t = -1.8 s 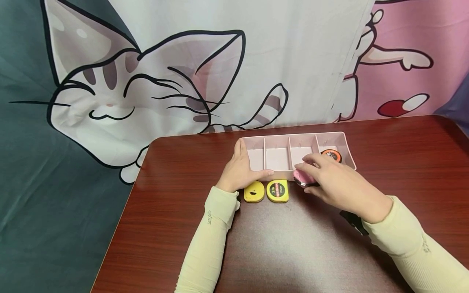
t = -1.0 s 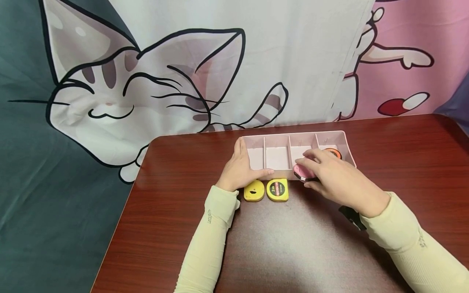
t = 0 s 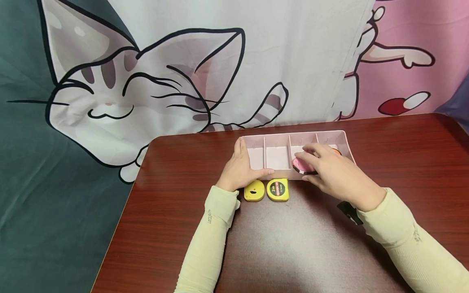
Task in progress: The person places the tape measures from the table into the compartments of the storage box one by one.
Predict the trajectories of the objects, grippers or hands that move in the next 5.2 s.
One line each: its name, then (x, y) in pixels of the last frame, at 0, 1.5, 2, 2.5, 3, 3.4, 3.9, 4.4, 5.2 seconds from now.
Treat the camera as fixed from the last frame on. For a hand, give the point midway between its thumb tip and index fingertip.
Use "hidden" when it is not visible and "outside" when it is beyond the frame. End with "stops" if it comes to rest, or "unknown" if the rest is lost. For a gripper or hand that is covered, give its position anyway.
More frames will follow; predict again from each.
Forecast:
pink tape measure: (303, 164) (303, 154) stops
right hand: (302, 167) (299, 155) (300, 154) (299, 154) (300, 153) (300, 154) (299, 155) (298, 156) (298, 159)

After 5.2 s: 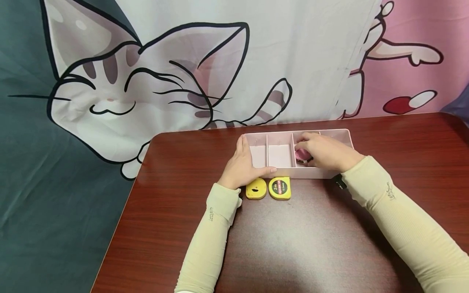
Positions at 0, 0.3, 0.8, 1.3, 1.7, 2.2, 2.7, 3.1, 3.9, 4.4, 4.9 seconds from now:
right hand: (301, 157) (302, 159) (303, 159) (303, 158) (304, 156) (303, 158) (303, 152) (304, 152) (289, 171) (284, 181) (275, 188)

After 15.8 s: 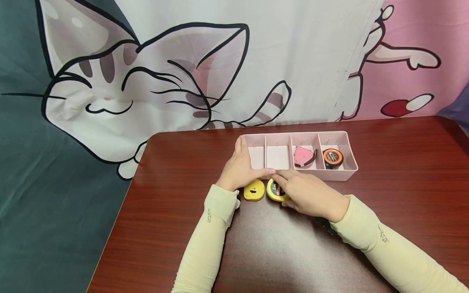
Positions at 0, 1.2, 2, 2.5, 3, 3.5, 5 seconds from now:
yellow tape measure with black label: (278, 190) (277, 190) (278, 188) (280, 184) (280, 182) (281, 178) (281, 169)
right hand: (277, 191) (276, 192) (277, 189) (278, 186) (280, 184) (281, 178) (282, 169)

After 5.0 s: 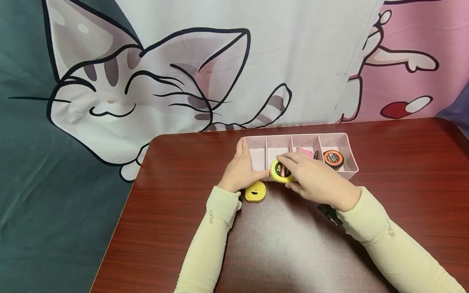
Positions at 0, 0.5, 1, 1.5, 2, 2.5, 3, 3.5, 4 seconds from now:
yellow tape measure with black label: (282, 170) (281, 167) (280, 164) (279, 161) (279, 158) (278, 157) (278, 154) stops
right hand: (283, 171) (282, 167) (280, 164) (280, 160) (280, 158) (279, 156) (277, 154) stops

